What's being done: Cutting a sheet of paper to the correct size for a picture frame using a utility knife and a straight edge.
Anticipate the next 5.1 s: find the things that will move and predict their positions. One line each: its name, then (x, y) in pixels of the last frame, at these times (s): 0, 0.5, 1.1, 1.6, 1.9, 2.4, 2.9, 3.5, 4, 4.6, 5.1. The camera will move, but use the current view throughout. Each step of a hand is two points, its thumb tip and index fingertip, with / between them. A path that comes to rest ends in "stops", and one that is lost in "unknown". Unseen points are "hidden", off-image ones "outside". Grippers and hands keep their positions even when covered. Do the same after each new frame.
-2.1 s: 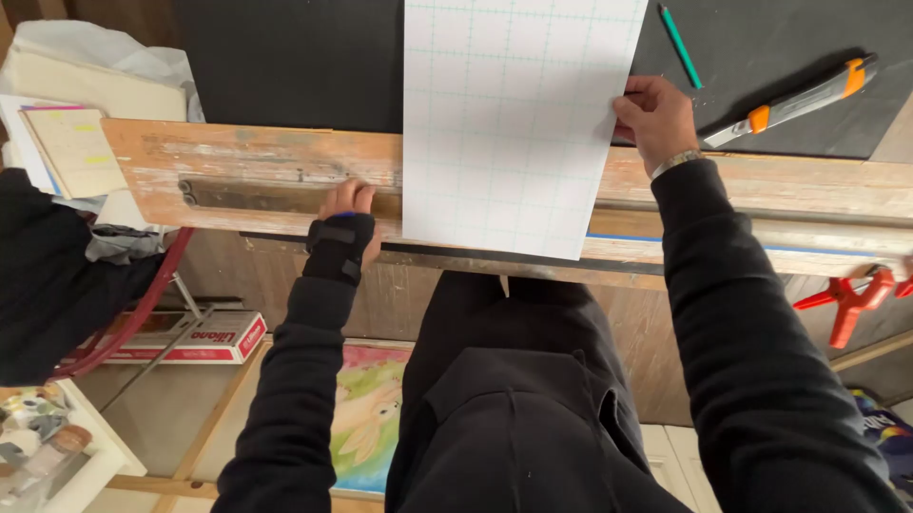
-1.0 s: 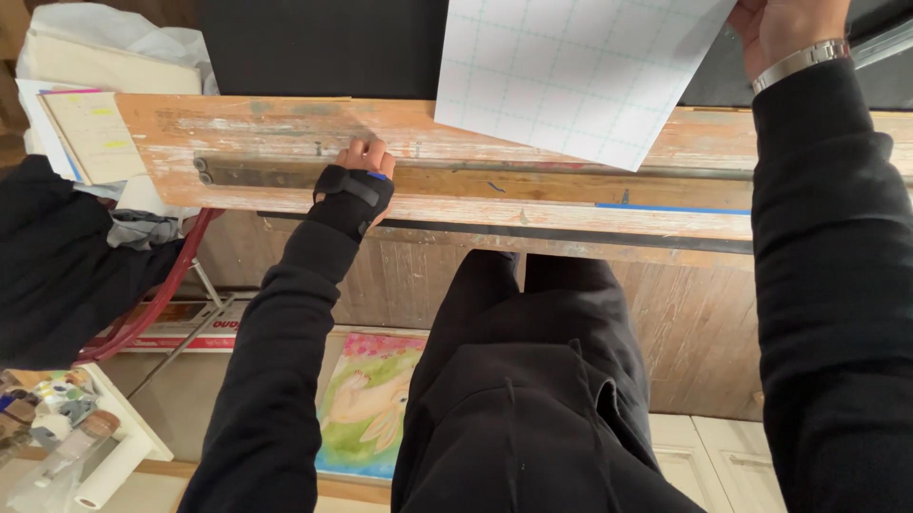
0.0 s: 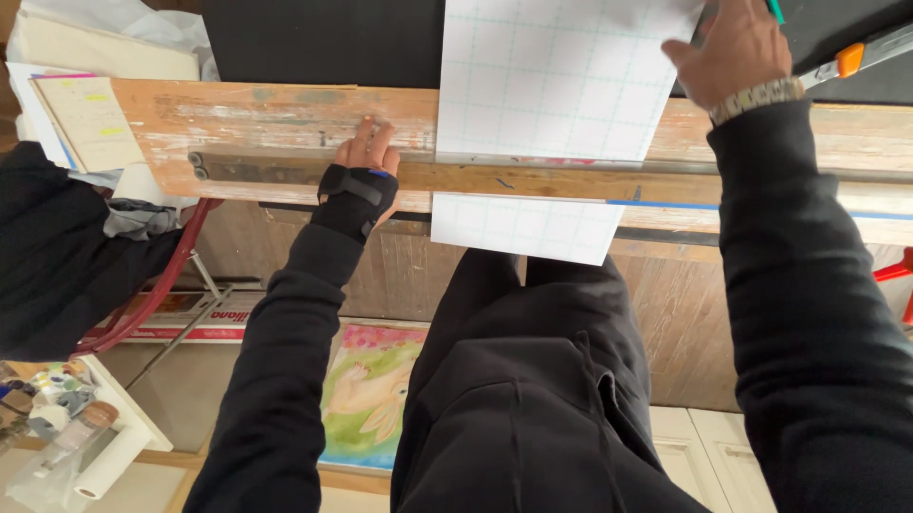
large white gridded sheet: (549, 107) (546, 107) (539, 110) (540, 110) (536, 115) (538, 118) (539, 118) (541, 121) stops
left hand: (389, 166)/(390, 161) (384, 171)/(392, 161) stops
right hand: (680, 47)/(715, 25) (689, 13)/(697, 16) (666, 188)/(660, 210) (609, 253)/(603, 256) (601, 255)/(595, 256) (602, 256)/(596, 255) stops

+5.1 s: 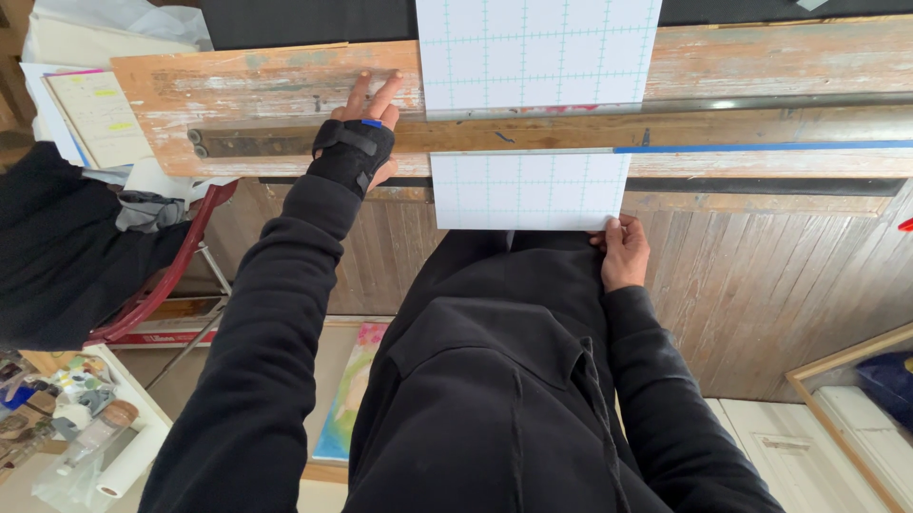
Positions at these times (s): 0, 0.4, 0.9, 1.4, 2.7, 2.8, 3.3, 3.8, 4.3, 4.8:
large white gridded sheet: (535, 83) (538, 83) (537, 83) (539, 84) (539, 76) (540, 76) (562, 75) (559, 70) (554, 71) (546, 78)
long metal straight edge: (569, 131) (572, 130) (571, 128) (572, 131) (582, 116) (584, 115) (611, 109) (604, 114) (591, 116) (594, 116)
left hand: (377, 145)/(387, 120) (378, 142)/(390, 118) (400, 137)/(413, 105) (407, 143)/(420, 111) (468, 132)/(478, 97) (470, 134)/(478, 97) (466, 140)/(454, 91) (450, 146)/(439, 98) (443, 148)/(436, 95) (446, 155)/(434, 103)
right hand: (614, 219)/(607, 218) (614, 219)/(608, 219) (616, 216)/(612, 218) (619, 215)/(612, 217) (692, 29)/(655, 41) (688, 29)/(651, 42) (626, 29)/(595, 45) (532, 41)/(514, 56) (474, 50)/(465, 64) (574, 44)/(555, 61)

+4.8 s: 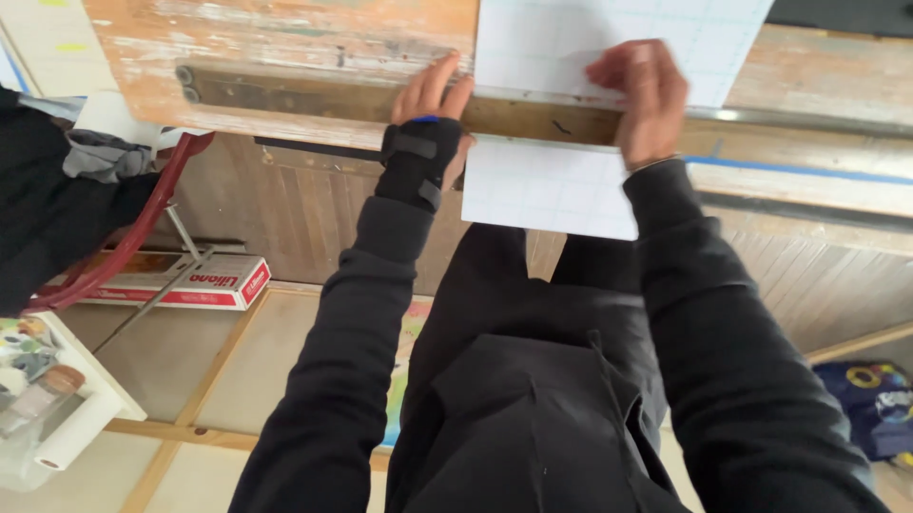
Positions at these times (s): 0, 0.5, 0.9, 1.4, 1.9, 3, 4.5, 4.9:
large white gridded sheet: (592, 78) (610, 76) (578, 31) stops
orange and black utility knife: hidden outside outside outside (708, 30) (396, 170) (586, 177) (659, 168)
long metal straight edge: (639, 130) (649, 128) (638, 117) (636, 124) (626, 127) (592, 129) (630, 119) (633, 118)
left hand: (470, 141)/(471, 83) (483, 137)/(483, 79) (538, 120)/(456, 86) (566, 114)/(438, 97) (569, 120)/(437, 109) (562, 110)/(432, 97) (564, 99)/(440, 88) (566, 97)/(443, 85)
right hand: (647, 52)/(616, 65) (790, 53)/(742, 65) (803, 5)/(774, 20) outside (750, 14)/outside (517, 106)/(464, 75) (688, 167)/(635, 105) (756, 166)/(697, 110)

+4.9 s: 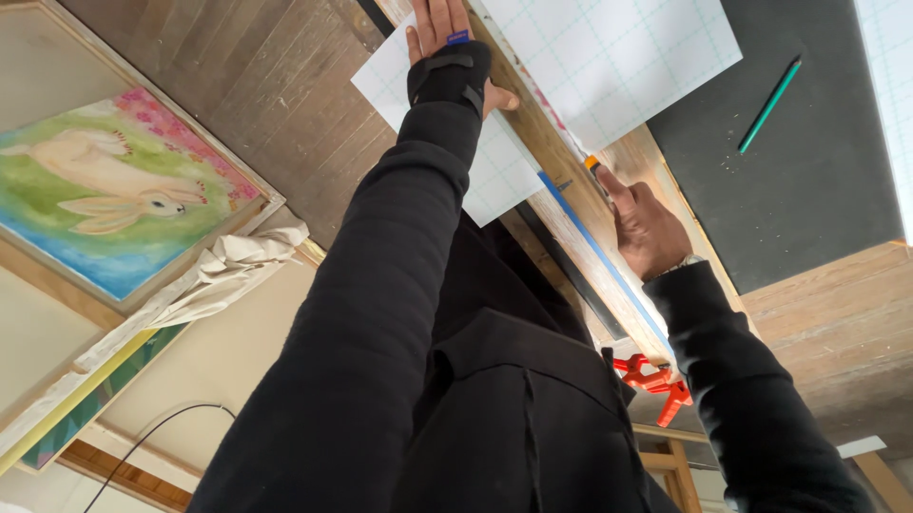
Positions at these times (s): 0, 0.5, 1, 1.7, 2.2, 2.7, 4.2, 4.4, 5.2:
orange and black utility knife: (605, 185) (623, 211) (646, 238) (490, 22) (456, 2) (491, 44) (608, 205) (608, 207) (623, 204)
long metal straight edge: (546, 147) (549, 148) (550, 148) (524, 135) (516, 131) (519, 129) (535, 144) stops
right hand: (593, 232)/(604, 171) (608, 256)/(622, 197) (654, 260)/(648, 224) (513, 69)/(504, 12) (485, 50)/outside (507, 91)/(505, 30) (617, 238)/(607, 193) (621, 239)/(607, 196) (629, 226)/(629, 187)

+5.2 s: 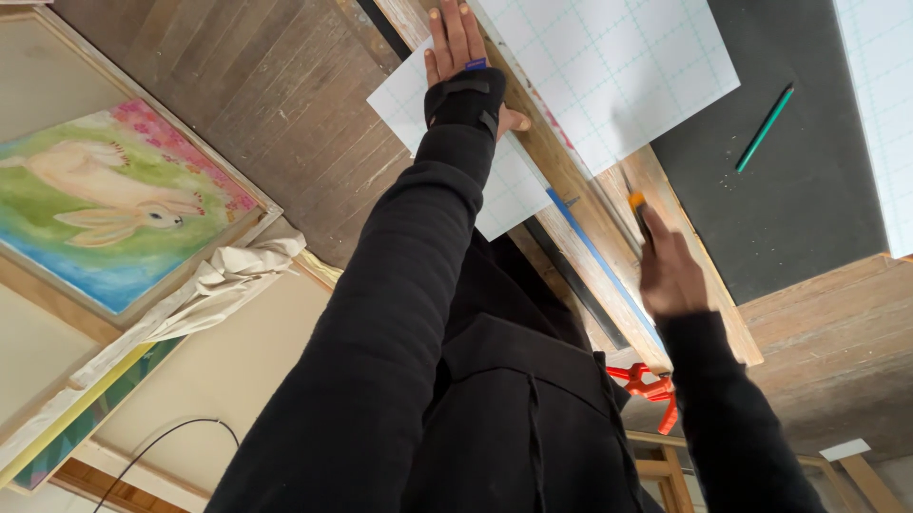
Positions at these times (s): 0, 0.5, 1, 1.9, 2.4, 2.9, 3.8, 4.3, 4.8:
orange and black utility knife: (645, 225) (522, 43) (518, 38) (567, 131) (614, 223) (625, 218) (514, 37) (516, 39) (524, 55)
long metal straight edge: (556, 164) (545, 154) (546, 157) (553, 156) (554, 163) (552, 161) (543, 155) stops
right hand: (646, 245)/(650, 209) (525, 84)/(521, 18) (522, 66)/(512, 7) (582, 161)/(569, 109) (607, 265)/(619, 207) (634, 250)/(637, 204) (516, 77)/(512, 10) (524, 72)/(515, 9) (526, 97)/(526, 36)

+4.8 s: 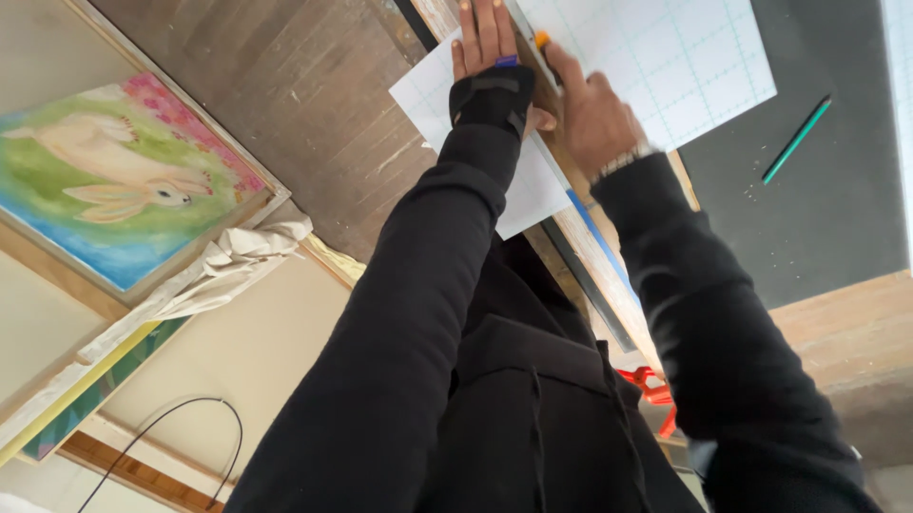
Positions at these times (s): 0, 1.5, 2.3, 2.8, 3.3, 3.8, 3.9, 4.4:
small white gridded sheet piece: hidden (513, 131) (514, 132) (523, 133) (477, 237) (579, 275) (604, 276) (646, 317)
orange and black utility knife: (552, 64) (696, 225) stops
long metal straight edge: (569, 162) (540, 130) (524, 127) (526, 123) (533, 119) (596, 246) stops
left hand: (555, 125)/(494, 2) (558, 88)/outside outside outside outside (511, 123)/(525, 106) (527, 148)/(544, 130) (528, 185)/(557, 160)
right hand: (556, 112)/(560, 51) (547, 260)/(544, 252) (499, 210)/(493, 206) (507, 210)/(501, 205) (441, 297)/(434, 292) (502, 322)/(500, 314) (524, 321)/(524, 312) (610, 355)/(613, 335)

